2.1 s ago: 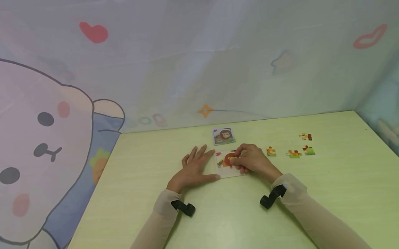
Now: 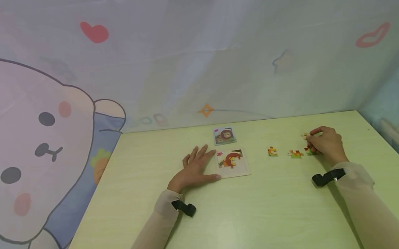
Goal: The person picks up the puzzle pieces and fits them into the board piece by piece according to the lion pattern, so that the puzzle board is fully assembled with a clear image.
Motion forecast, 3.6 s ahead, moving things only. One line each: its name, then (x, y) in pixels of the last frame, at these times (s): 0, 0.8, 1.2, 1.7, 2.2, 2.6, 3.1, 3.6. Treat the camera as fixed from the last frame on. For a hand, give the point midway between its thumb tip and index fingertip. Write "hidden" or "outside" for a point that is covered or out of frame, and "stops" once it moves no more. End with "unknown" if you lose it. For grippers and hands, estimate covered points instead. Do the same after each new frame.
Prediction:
lion face and mane puzzle piece: hidden (307, 138) (307, 136) (290, 136) (273, 139) (259, 145) (244, 156) (237, 160)

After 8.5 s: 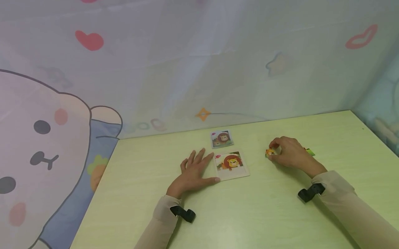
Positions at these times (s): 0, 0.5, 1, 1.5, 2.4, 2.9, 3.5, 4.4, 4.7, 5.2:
yellow lion cub puzzle piece: (270, 153) (259, 151) (239, 163) (226, 168) (222, 171) stops
right hand: (263, 151) (254, 151) (235, 161) (223, 166) (219, 168) stops

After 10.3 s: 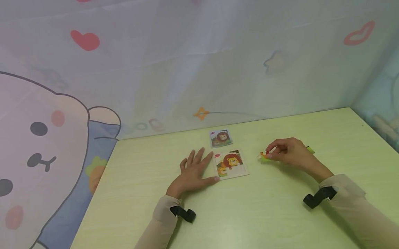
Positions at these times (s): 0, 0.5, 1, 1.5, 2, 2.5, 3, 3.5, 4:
orange and green lion body puzzle piece: (265, 156) (247, 164) (235, 169) (232, 169) stops
right hand: (261, 154) (245, 159) (233, 163) (230, 164) stops

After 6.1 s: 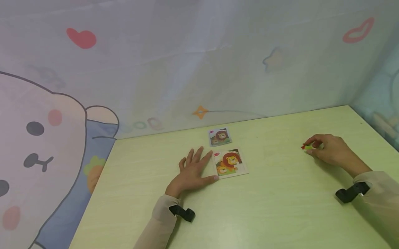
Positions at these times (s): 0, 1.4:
green and red corner puzzle piece: (308, 147) (262, 157)
right hand: (299, 146) (259, 153)

